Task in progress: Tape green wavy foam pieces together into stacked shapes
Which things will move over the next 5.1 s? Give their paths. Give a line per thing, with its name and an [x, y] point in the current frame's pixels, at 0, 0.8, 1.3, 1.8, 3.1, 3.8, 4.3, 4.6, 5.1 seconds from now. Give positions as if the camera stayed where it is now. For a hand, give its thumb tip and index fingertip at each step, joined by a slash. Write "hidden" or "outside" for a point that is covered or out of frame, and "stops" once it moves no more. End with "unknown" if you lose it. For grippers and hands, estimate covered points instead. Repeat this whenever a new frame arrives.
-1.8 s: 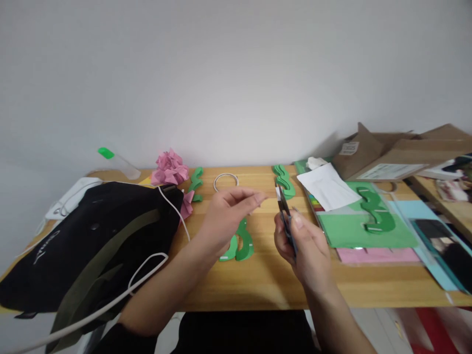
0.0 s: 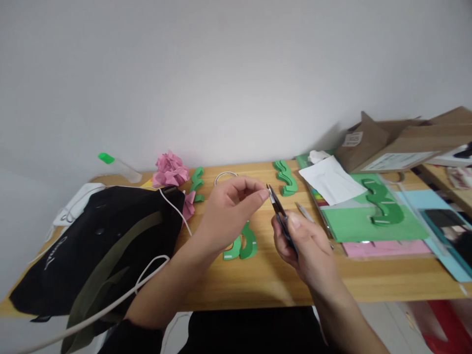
blue-handled thread snips: [281, 214] [283, 214] [287, 217] [290, 235] [267, 237] [278, 225] [262, 223] stops
small white tape piece: [271, 196] [275, 199] [267, 205] [277, 215] [248, 247] [259, 232] [246, 231] stops
left hand: [270, 192]/[266, 197] [276, 194]/[270, 199] [271, 196]/[263, 204] [273, 214]/[272, 185] [235, 262]/[239, 240] [250, 296]/[255, 273] stops
right hand: [288, 215]/[280, 241] [290, 216]/[285, 245] [288, 227]/[285, 236] [287, 244]/[289, 244] [251, 245]/[258, 254] [264, 231]/[269, 237] [248, 230]/[255, 238] stops

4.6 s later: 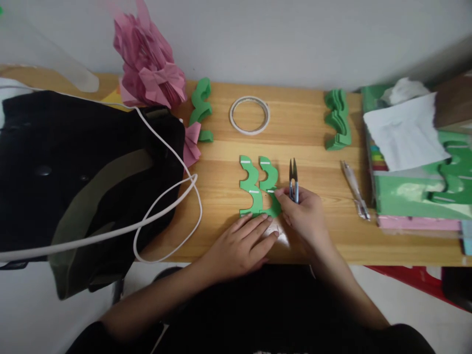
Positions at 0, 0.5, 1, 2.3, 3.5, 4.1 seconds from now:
blue-handled thread snips: [294, 184] [293, 184] [283, 186] [315, 239] [281, 210] [280, 211]
small white tape piece: hidden hidden hidden [284, 249] [264, 217] [264, 216]
left hand: [268, 255]/[274, 235] [268, 255]/[275, 235] [267, 257]/[275, 233] [260, 263]/[274, 245] [260, 248]/[260, 220] [260, 247]/[260, 219]
right hand: [275, 190]/[278, 198] [276, 190]/[278, 199] [271, 192]/[275, 197] [289, 243]/[291, 246] [271, 214]/[270, 220] [271, 214]/[271, 221]

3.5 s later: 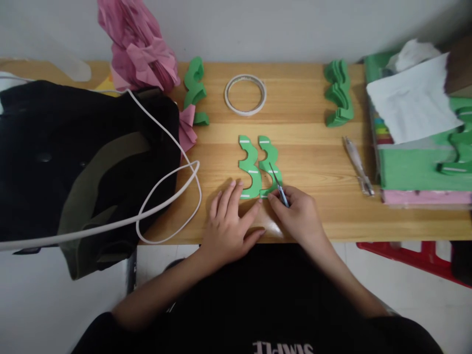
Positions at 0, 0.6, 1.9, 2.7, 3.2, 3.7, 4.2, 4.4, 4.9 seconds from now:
blue-handled thread snips: [280, 189] [277, 189] [287, 183] [267, 188] [313, 164] [321, 163] [324, 166] stops
green wavy foam piece: [249, 167] [249, 167] [249, 167] [249, 167] [250, 167] [259, 173] [281, 198] [265, 201] [259, 197]
left hand: [262, 228]/[260, 201] [261, 228]/[260, 201] [267, 226]/[260, 198] [268, 225]/[270, 194] [250, 200]/[248, 176] [250, 199]/[243, 188] [273, 230]/[264, 216] [273, 236]/[265, 223] [271, 240]/[259, 224]
right hand: [271, 194]/[271, 201] [271, 194]/[272, 202] [280, 191]/[284, 192] [281, 185]/[271, 170] [320, 168]/[324, 156] [331, 183]/[326, 170] [297, 214]/[284, 207] [300, 223]/[288, 213] [297, 242]/[283, 231]

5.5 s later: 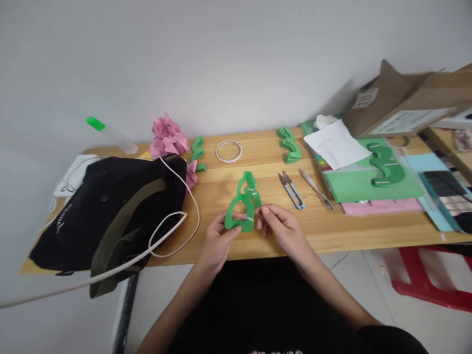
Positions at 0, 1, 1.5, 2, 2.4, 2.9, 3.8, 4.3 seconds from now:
green wavy foam piece: [236, 204] [236, 198] [230, 196] [231, 196] [231, 193] [222, 196] [225, 195] [230, 195]
green wavy foam piece: [254, 196] [254, 196] [251, 191] [252, 191] [246, 190] [232, 193] [231, 193] [244, 185]
left hand: [244, 227]/[237, 219] [227, 218]/[234, 211] [242, 218]/[235, 196] [234, 215]/[232, 200] [225, 213]/[225, 200] [221, 212]/[220, 199] [224, 214]/[223, 201] [227, 217]/[230, 203]
right hand: [260, 206]/[256, 220] [269, 196]/[268, 205] [257, 205]/[247, 208] [254, 200]/[258, 209] [251, 198]/[251, 204] [238, 201]/[234, 205] [237, 203]/[233, 204] [251, 194]/[249, 201]

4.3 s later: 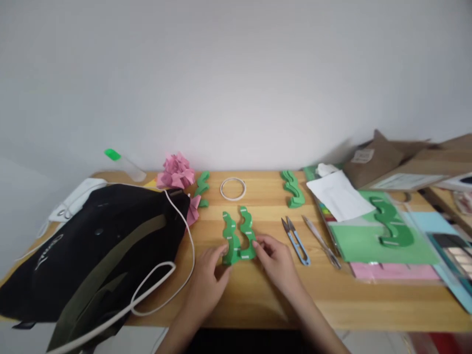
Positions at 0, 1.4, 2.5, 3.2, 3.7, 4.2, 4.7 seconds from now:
green wavy foam piece: [230, 238] hidden [240, 236] stops
green wavy foam piece: [246, 232] [267, 231] stops
stack of green wavy foam pieces: [391, 221] [391, 221] [398, 222] [328, 218] [265, 208] [259, 213] [259, 215]
right hand: [252, 242]/[250, 248] [263, 239]/[258, 240] [399, 228]/[421, 226] [341, 231]/[342, 225] [275, 234]/[268, 225] [279, 222]/[274, 218] [270, 231]/[269, 221]

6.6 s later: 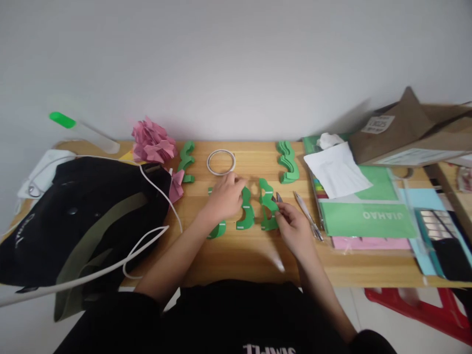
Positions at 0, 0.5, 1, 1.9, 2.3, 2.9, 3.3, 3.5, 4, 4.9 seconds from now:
green wavy foam piece: [246, 209] [250, 208] [248, 220] [255, 212] [253, 213] [253, 209] [260, 209] [347, 197] [384, 193] [380, 194]
stack of green wavy foam pieces: [268, 204] [272, 204] [266, 210] [257, 216] [256, 217] [255, 212] [261, 212] [347, 199] [384, 196] [380, 197]
left hand: [241, 199]/[251, 190] [233, 199]/[239, 198] [237, 202]/[238, 200] [251, 189]/[251, 182] [252, 192]/[252, 182] [259, 189]/[252, 179] [266, 187]/[257, 177] [264, 180]/[255, 176] [245, 181]/[239, 180] [238, 181]/[233, 180]
right hand: [275, 212]/[270, 208] [278, 211]/[274, 207] [270, 214]/[268, 210] [259, 222]/[257, 212] [266, 216]/[255, 213] [257, 221]/[254, 216] [266, 219]/[265, 219] [349, 209]/[346, 210] [389, 202]/[389, 204] [382, 197]/[403, 190]

